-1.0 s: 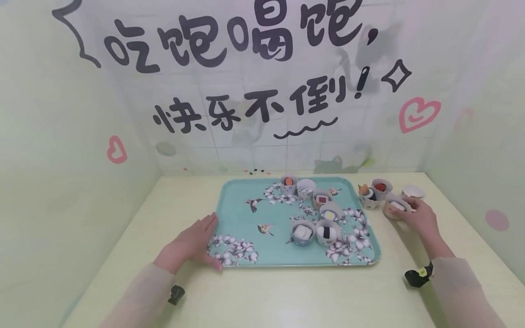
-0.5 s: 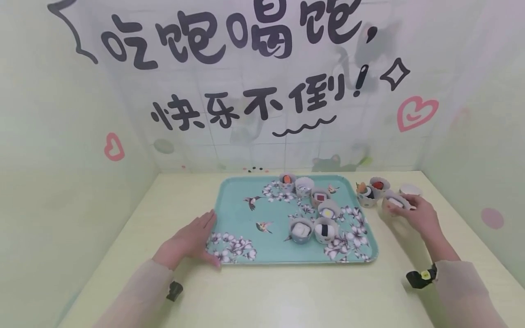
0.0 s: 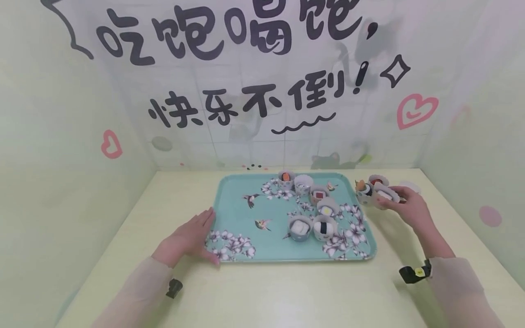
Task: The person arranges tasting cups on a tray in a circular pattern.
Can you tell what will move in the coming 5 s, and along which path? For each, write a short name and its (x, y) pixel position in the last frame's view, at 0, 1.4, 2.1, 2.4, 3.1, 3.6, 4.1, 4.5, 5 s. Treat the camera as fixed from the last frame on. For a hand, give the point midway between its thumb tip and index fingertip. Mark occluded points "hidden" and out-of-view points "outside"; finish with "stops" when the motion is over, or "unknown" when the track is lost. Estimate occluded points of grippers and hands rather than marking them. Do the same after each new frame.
paper cup with white sushi piece: (385, 197) (328, 195) (303, 198) (291, 200) (283, 212) (282, 216) stops
right hand: (376, 194) (320, 191) (294, 195) (282, 198) (274, 209) (272, 213) (272, 216) (278, 210) (293, 202)

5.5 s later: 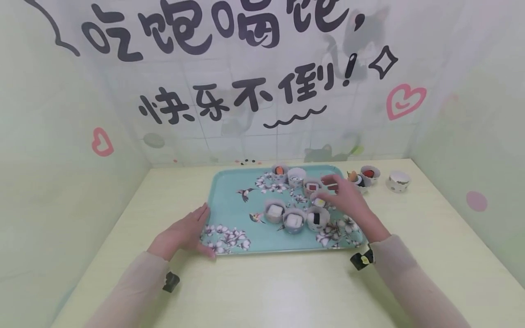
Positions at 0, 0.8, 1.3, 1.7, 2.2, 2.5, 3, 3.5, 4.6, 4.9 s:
paper cup with shrimp rice ball: (356, 180) (356, 180) (357, 183) (357, 183) (356, 182) (356, 181) (354, 174) (341, 170) (294, 174) (283, 177)
right hand: (312, 186) (353, 179) (362, 181) (355, 182) (354, 182) (354, 182) (351, 174) (335, 170) (290, 174) (280, 178)

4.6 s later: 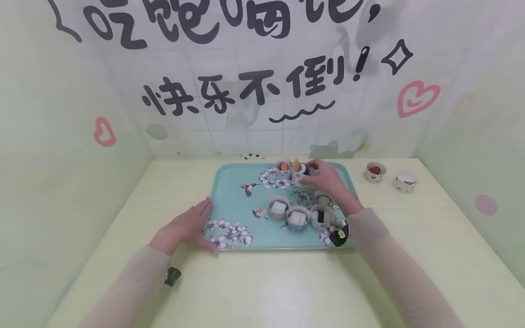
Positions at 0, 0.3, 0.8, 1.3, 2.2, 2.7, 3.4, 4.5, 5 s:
paper cup with shrimp rice ball: (300, 171) (288, 174) (277, 179) (268, 184) (260, 196) stops
right hand: (296, 171) (285, 174) (272, 178) (263, 185) (261, 194) (271, 183) (297, 172) (346, 167) (374, 161)

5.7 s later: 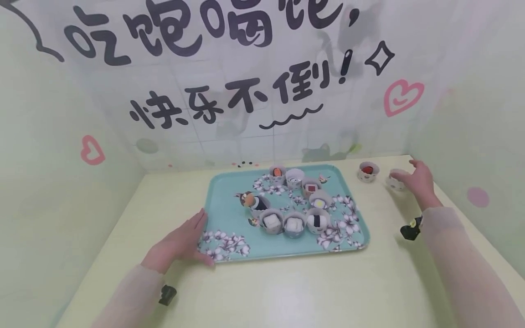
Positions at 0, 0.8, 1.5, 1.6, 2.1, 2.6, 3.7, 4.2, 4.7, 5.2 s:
paper cup with white and green sushi: (397, 180) (397, 179) (394, 176) (392, 175) (381, 172) (357, 173) (273, 180) (260, 187) (257, 195) (258, 196)
right hand: (394, 166) (393, 178) (387, 175) (384, 174) (372, 171) (347, 170) (264, 181) (251, 187) (251, 192) (265, 178)

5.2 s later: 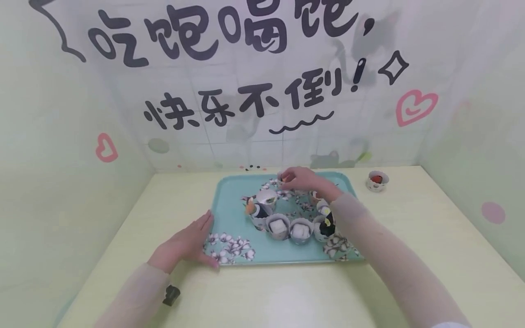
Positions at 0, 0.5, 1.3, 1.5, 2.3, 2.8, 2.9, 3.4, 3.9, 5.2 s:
paper cup with red roe sushi: (377, 181) (377, 181) (377, 181) (377, 181) (376, 182) (376, 182) (376, 181) (366, 175) (337, 167) (270, 178)
right hand: (274, 182) (305, 171) (350, 161) (361, 162) (371, 176) (370, 179) (370, 180) (360, 173) (328, 167) (261, 178)

